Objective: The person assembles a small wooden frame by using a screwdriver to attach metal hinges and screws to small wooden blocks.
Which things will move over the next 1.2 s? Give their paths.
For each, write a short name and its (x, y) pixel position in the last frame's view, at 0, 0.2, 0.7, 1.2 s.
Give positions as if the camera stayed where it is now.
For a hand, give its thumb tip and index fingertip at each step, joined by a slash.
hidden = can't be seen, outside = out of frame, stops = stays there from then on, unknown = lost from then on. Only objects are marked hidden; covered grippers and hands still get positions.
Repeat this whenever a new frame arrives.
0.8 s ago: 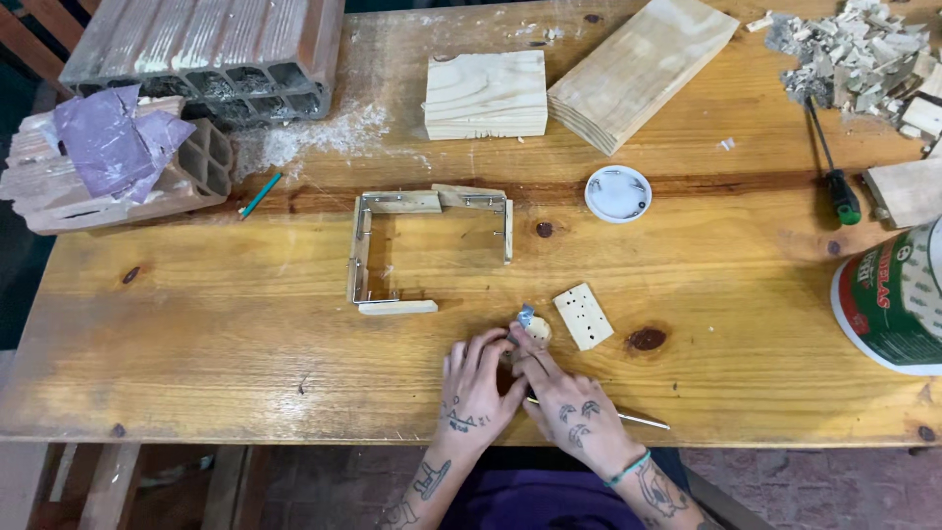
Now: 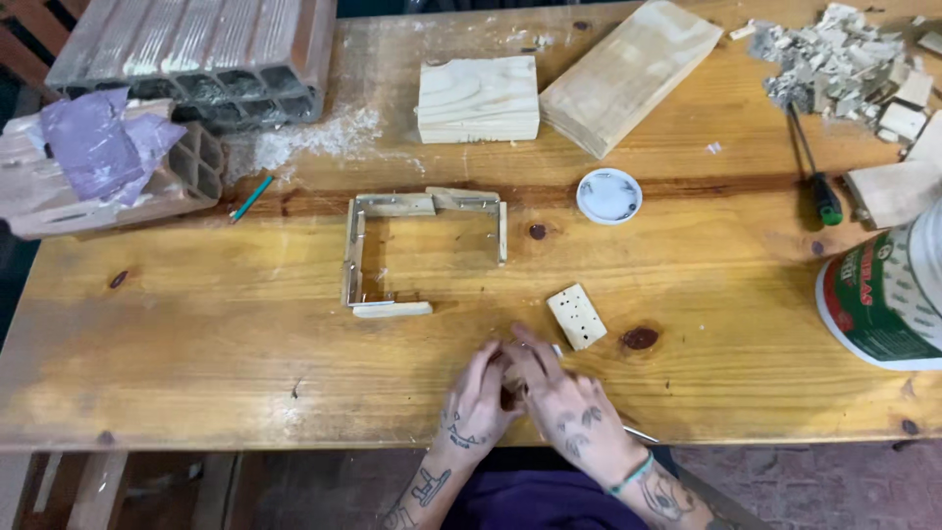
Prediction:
small wooden block with metal bracket: (515, 375) (520, 372) (489, 348) (472, 340)
yellow and black screwdriver: (624, 428) (594, 417) (531, 391) (647, 426)
left hand: (523, 395)/(504, 354) (523, 394)/(514, 352) (509, 351)/(500, 337) (494, 343)/(483, 320)
right hand: (541, 396)/(508, 342) (538, 377)/(516, 338) (510, 382)/(511, 341) (653, 411)/(648, 406)

